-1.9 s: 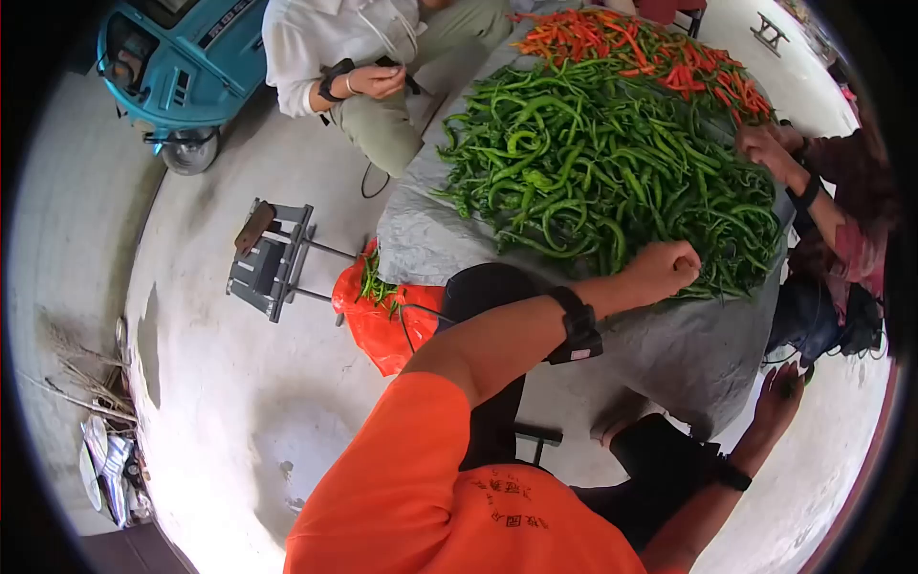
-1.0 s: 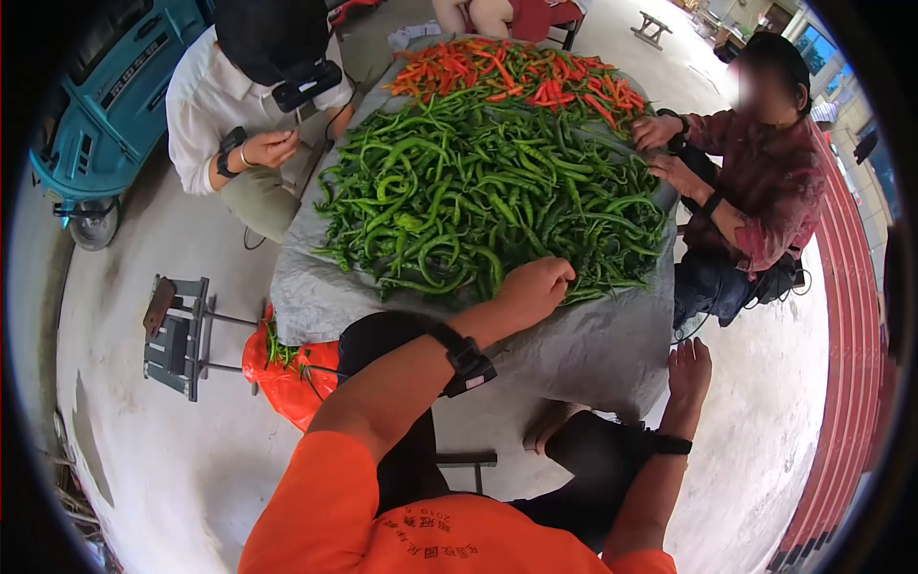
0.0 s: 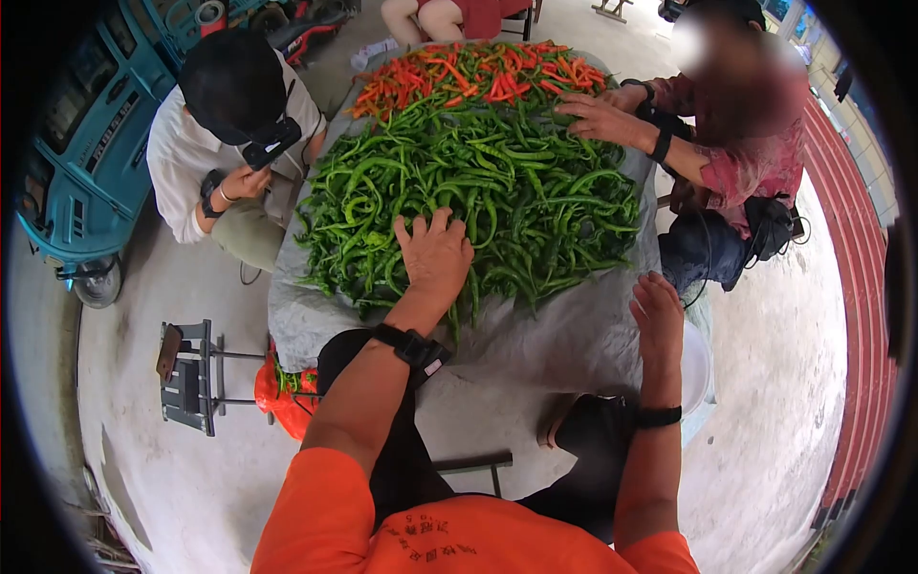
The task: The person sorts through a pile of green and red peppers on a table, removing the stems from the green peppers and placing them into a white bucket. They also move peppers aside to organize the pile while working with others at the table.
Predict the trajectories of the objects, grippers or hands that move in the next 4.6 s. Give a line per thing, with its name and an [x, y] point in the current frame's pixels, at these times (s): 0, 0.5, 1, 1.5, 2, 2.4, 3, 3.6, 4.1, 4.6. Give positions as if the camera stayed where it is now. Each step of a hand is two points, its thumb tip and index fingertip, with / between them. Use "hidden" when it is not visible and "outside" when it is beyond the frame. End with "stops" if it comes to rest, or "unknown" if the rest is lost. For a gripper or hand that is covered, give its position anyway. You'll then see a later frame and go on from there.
slender light green pepper: hidden hidden hidden hidden [457, 249] [487, 256] [564, 252] [607, 270] [621, 270] [615, 273]
left hand: [462, 241]/[457, 235] [451, 246]/[444, 236] [455, 253]/[448, 233] [455, 233]/[460, 227] [444, 228]/[468, 228] [490, 243]/[500, 252] [518, 236]/[517, 226] [495, 188]/[495, 171] [492, 158]/[495, 150] [533, 193]/[525, 191]
right hand: [656, 283]/[652, 274] [559, 281]/[556, 271] [506, 203]/[511, 175] [498, 196]/[499, 190] [487, 314]/[482, 311] [501, 280]/[491, 280] [553, 276]/[543, 273] [599, 291]/[585, 293] [615, 289]/[600, 289] [606, 285]/[591, 283]

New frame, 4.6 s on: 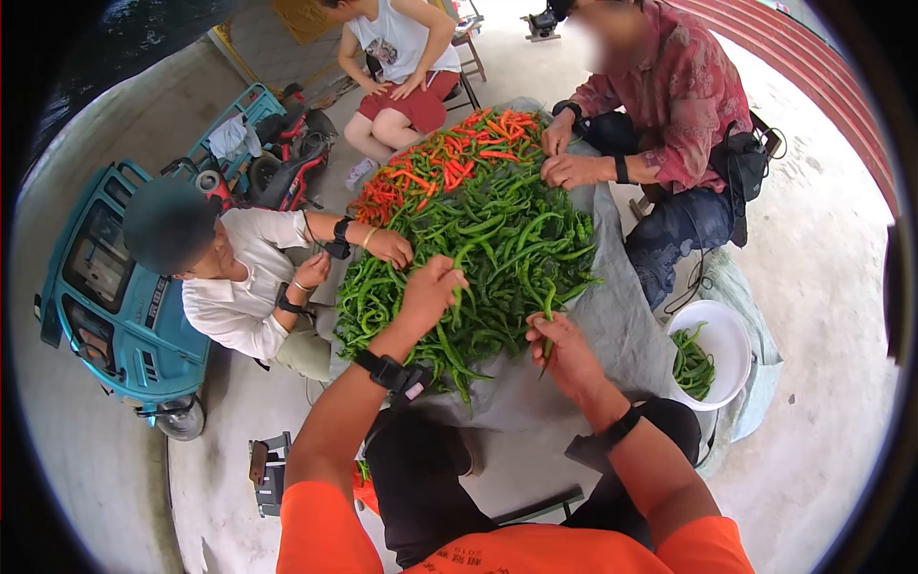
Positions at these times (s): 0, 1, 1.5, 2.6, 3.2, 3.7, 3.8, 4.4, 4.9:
slender light green pepper: [549, 304] [669, 321] hidden hidden hidden hidden hidden hidden hidden
small curled green pepper: hidden hidden hidden hidden hidden [346, 316] [343, 314] [502, 381] [658, 279]
left hand: [459, 271]/[458, 270] [414, 420]/[436, 407] [398, 422]/[424, 412] [384, 426]/[410, 415] [377, 333]/[373, 324] [338, 326]/[341, 324] [338, 319]/[340, 318] [489, 392]/[490, 383] [382, 367]/[372, 362]
right hand: [541, 318]/[533, 320] [676, 306]/[672, 305] [723, 311]/[706, 311] [612, 302]/[605, 303] [609, 297]/[602, 296] [603, 304]/[596, 302] [599, 307]/[593, 304] [515, 378]/[510, 372] [672, 289]/[674, 281]

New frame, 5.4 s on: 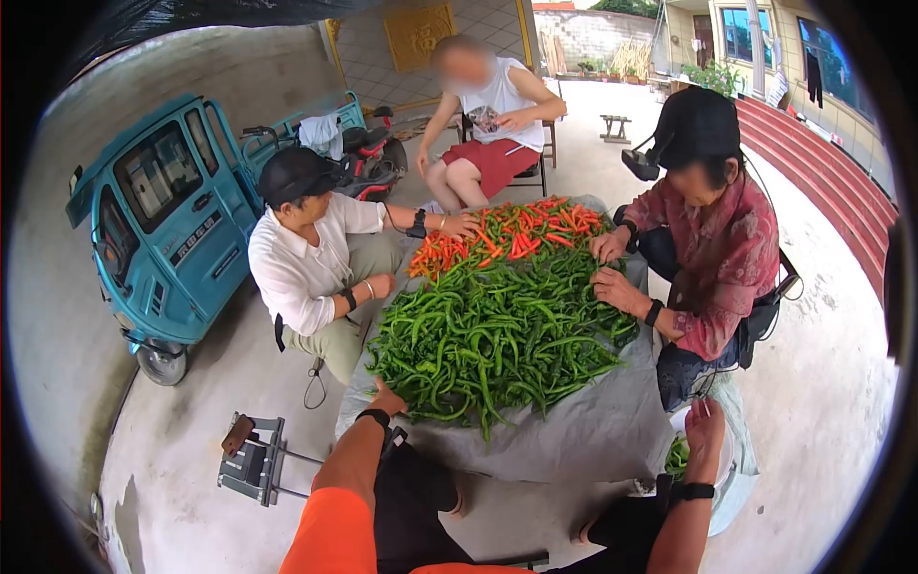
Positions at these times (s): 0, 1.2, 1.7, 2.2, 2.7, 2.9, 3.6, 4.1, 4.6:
curved green pepper: hidden hidden hidden hidden [565, 315] [565, 304] [581, 378] [573, 389] [587, 361]
left hand: [404, 406]/[374, 381] [390, 409]/[391, 387] [479, 326]/[471, 302] [532, 313]/[533, 293] [555, 321]/[548, 307] [553, 314]/[546, 302] [572, 379]/[584, 375] [550, 376]/[560, 383] [535, 369]/[545, 368]
right hand: [712, 398]/[707, 396] [672, 395]/[667, 389] [655, 386]/[647, 384] [668, 387]/[661, 384] [657, 386]/[649, 383] [654, 385]/[646, 381] [591, 366]/[581, 363] [595, 359]/[587, 365] [606, 352]/[605, 351]

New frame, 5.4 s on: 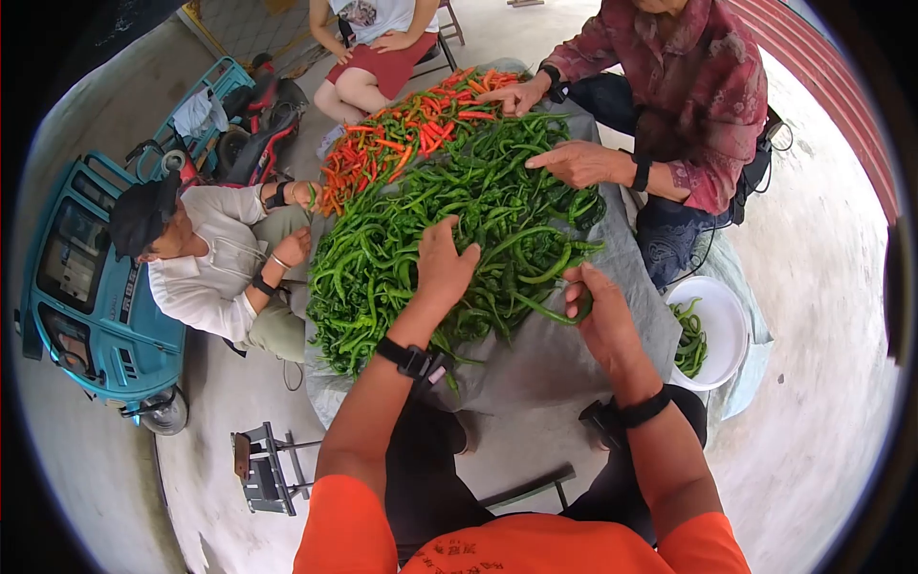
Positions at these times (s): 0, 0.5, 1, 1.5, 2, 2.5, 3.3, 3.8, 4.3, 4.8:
curved green pepper: [551, 313] [575, 307] [582, 306] [587, 309] [630, 292] [606, 292] [589, 300] [579, 297] stops
long thin green pepper: hidden hidden hidden hidden hidden [496, 201] [457, 201] [470, 273] [466, 281] [466, 281]
left hand: [472, 243]/[452, 219] [503, 250]/[500, 227] [513, 279]/[528, 257] [536, 288]/[555, 262] [470, 200]/[452, 178] [480, 216]/[468, 199] [458, 234]/[468, 241] [466, 305]/[456, 286] [444, 315]/[438, 293] [453, 322]/[448, 304]
right hand: [589, 268]/[569, 276] [615, 263]/[596, 267] [626, 264]/[608, 268] [627, 267]/[608, 268] [635, 267]/[617, 270] [616, 265]/[598, 269] [588, 269]/[572, 274] [578, 268]/[564, 273] stops

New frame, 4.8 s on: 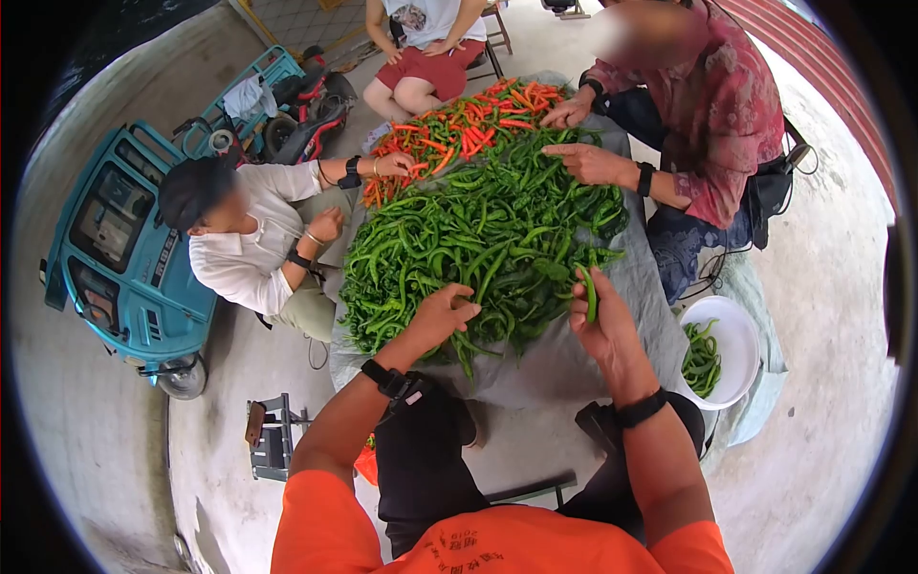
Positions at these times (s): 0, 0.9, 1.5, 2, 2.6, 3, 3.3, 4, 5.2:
curved green pepper: [590, 294] [591, 313] [594, 311] [619, 302] [576, 317] [543, 367] hidden hidden hidden
hook-shaped green pepper: hidden hidden [474, 177] [488, 218] [520, 386] [529, 395] [541, 383] [511, 335] [477, 341]
left hand: [474, 307]/[472, 291] [453, 190]/[455, 177] [464, 193]/[462, 188] [465, 200]/[473, 207] [517, 352]/[524, 357] [530, 351]/[551, 366] [535, 364]/[544, 370] [516, 351]/[530, 340] [474, 323]/[499, 341]
right hand: [596, 269]/[579, 274] [587, 279]/[578, 283] [593, 276]/[583, 282] [603, 264]/[586, 267] [597, 281]/[578, 287] [545, 325]/[534, 329] [531, 337]/[529, 324] [521, 337]/[534, 335] [509, 306]/[502, 304]

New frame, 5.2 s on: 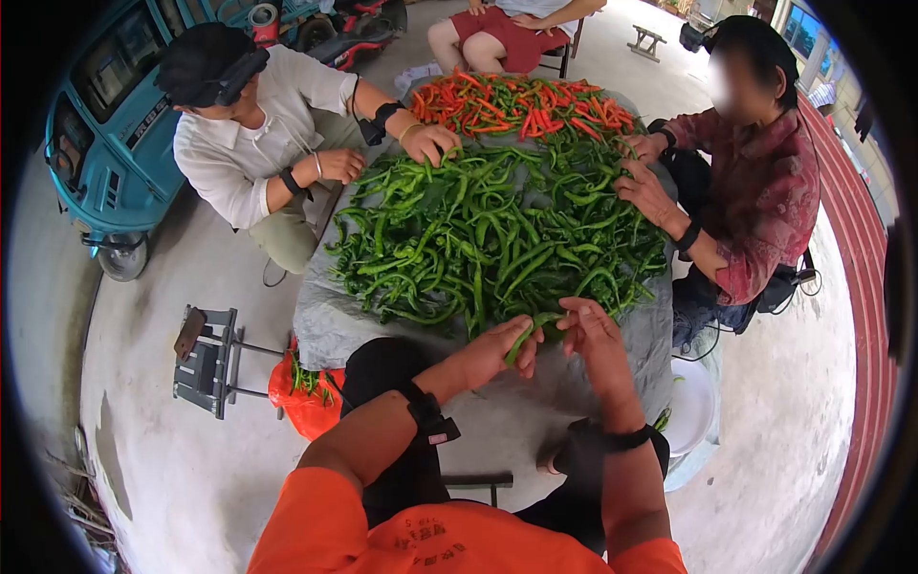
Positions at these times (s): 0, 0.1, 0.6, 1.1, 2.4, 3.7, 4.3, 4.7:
hook-shaped green pepper: [524, 336] [523, 335] [543, 339] [586, 321] [573, 308] hidden hidden hidden
long straight green pepper: hidden hidden hidden hidden [469, 206] [538, 277] [558, 266] [544, 261]
left hand: [528, 317]/[542, 342] [527, 315]/[540, 340] [537, 328]/[541, 361] [439, 256]/[434, 242] [473, 225]/[460, 213] [507, 281]/[506, 281] [456, 245]/[455, 235] [454, 229]/[449, 213]
right hand: [576, 315]/[562, 307] [561, 324]/[551, 315] [578, 314]/[571, 313] [621, 315]/[609, 313] [608, 297]/[595, 295] [554, 299]/[559, 281] [593, 278]/[598, 262] [616, 290]/[632, 272]

